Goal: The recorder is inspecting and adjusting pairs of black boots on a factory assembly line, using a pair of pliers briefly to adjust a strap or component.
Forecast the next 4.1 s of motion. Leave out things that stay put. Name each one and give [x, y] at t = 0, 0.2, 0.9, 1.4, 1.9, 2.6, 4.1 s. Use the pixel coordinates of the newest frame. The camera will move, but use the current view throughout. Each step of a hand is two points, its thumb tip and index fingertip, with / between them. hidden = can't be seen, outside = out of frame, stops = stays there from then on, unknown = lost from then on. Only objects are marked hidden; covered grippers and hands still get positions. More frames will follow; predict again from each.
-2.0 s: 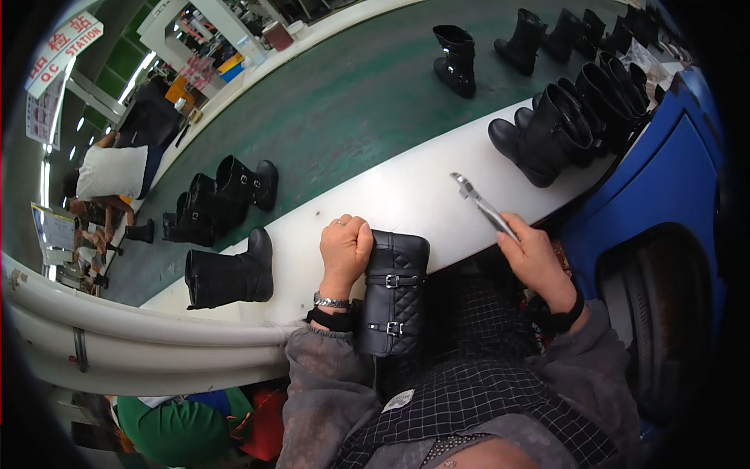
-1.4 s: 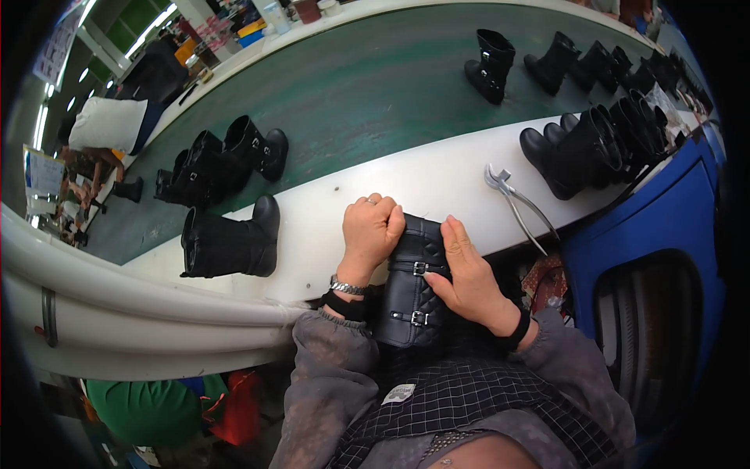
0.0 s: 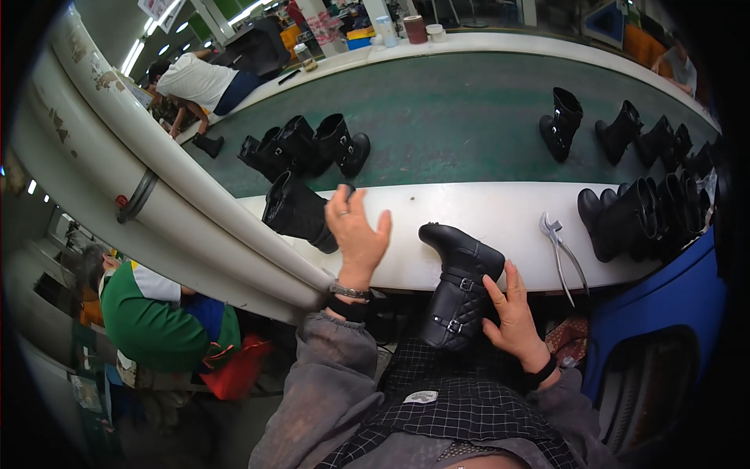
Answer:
black buckled boot: [461, 285] [459, 283] [510, 211] [523, 207] [516, 213] [499, 224] [500, 218]
black buckled boot: [300, 213] [300, 213] [350, 204] [460, 227] [436, 230] [397, 230] [403, 230]
left hand: [386, 215]/[364, 192] [351, 203]/[317, 186] [334, 200]/[330, 184] [451, 237]/[427, 209] [468, 260]/[449, 235] [420, 244]/[415, 227] [431, 249]/[424, 231]
right hand: [489, 318]/[485, 278] [482, 299]/[477, 262] [493, 246]/[503, 228] [503, 241]/[513, 226] [497, 248]/[509, 229] [500, 239]/[497, 233] [496, 247]/[489, 241]

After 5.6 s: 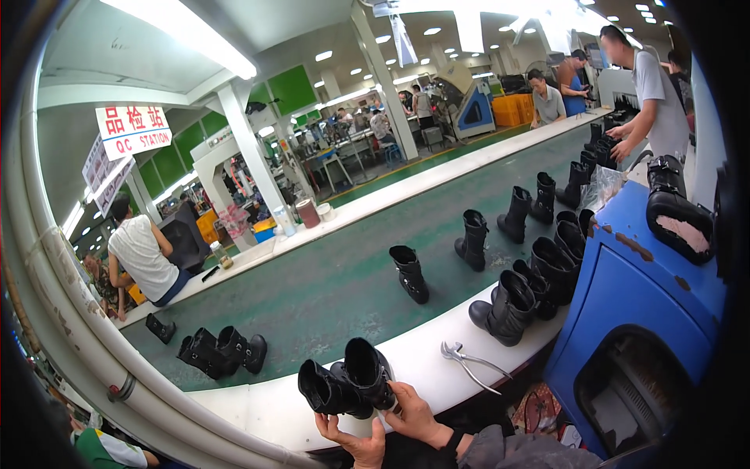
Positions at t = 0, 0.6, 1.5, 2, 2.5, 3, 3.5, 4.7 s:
black buckled boot: [370, 375] [365, 369] [291, 341] [277, 349] stops
black buckled boot: [330, 390] [320, 373] [256, 346] [248, 352] stops
black buckled boot: [410, 274] [410, 274] [410, 274] [410, 274] [410, 274] [378, 300] [326, 396] [337, 390]
black buckled boot: [472, 239] [472, 239] [472, 239] [472, 239] [472, 239] [472, 239] [472, 239] [409, 283]
left hand: [374, 422]/[333, 415] [380, 394]/[349, 380] [293, 355]/[283, 357] [377, 413]/[359, 398] [376, 410]/[361, 398] [378, 409]/[358, 396] [357, 410]/[346, 398] [368, 404]/[350, 395]
right hand: [386, 411]/[390, 382] [387, 414]/[385, 387] [384, 418]/[381, 412] [389, 410]/[388, 398] [400, 294]/[404, 262] [374, 283]/[384, 281] [346, 407]/[335, 374] [415, 244]/[426, 250]

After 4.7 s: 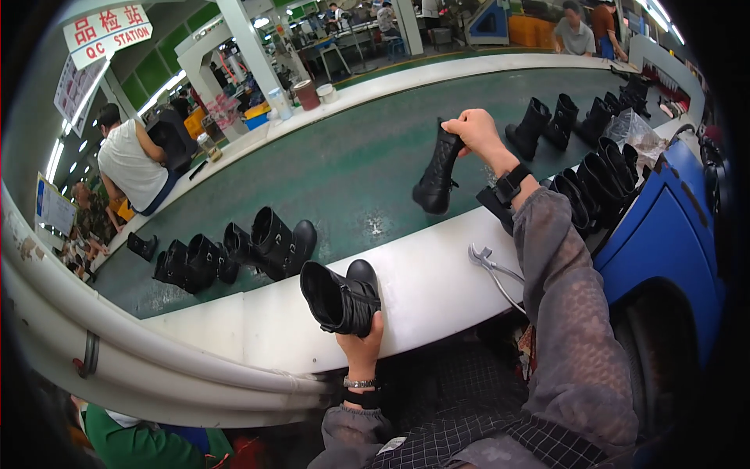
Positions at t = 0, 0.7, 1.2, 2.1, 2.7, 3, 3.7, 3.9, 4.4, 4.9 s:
black buckled boot: [343, 298] [341, 293] [335, 309] [352, 313] [385, 331] [376, 318] [349, 269] [344, 270] [298, 206] [310, 213]
black buckled boot: [437, 171] [432, 265] [446, 262] [448, 277] [436, 315] [426, 306] [404, 268] [403, 266] [351, 230] [346, 211]
left hand: [377, 315]/[356, 303] [376, 313]/[353, 299] [352, 310]/[355, 301] [374, 324]/[368, 306] [413, 331]/[393, 318] [415, 304]/[397, 290] [421, 316]/[373, 295] [412, 293]/[379, 277] [331, 215]/[326, 211] [360, 242]/[352, 241]
right hand: [445, 127]/[457, 135] [433, 298]/[446, 244] [440, 268]/[434, 262] [440, 304]/[434, 282] [422, 331]/[438, 302] [414, 330]/[418, 296] [417, 331]/[423, 291] [418, 332]/[422, 293] [417, 334]/[413, 324] [414, 332]/[411, 324]

